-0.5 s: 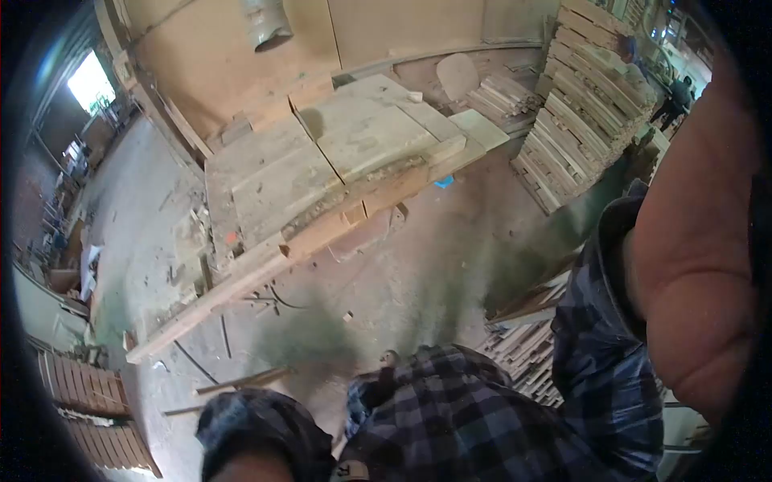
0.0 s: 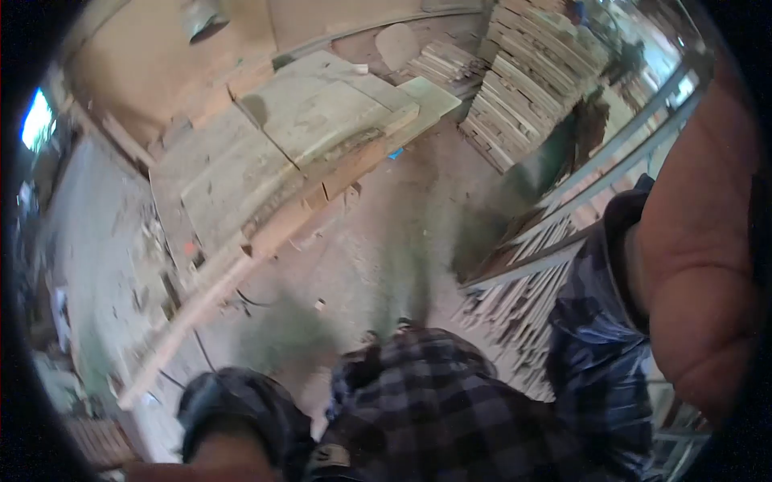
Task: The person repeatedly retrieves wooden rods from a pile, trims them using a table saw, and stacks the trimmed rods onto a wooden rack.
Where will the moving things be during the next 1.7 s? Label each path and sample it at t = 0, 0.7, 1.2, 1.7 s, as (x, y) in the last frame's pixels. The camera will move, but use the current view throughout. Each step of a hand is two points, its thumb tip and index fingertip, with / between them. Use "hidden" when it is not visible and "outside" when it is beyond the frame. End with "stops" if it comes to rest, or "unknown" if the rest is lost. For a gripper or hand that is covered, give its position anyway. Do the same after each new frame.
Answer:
right hand: (636, 184)/(641, 181) (722, 279)/(729, 271) (714, 347)/(724, 340) (641, 328)/(643, 323)

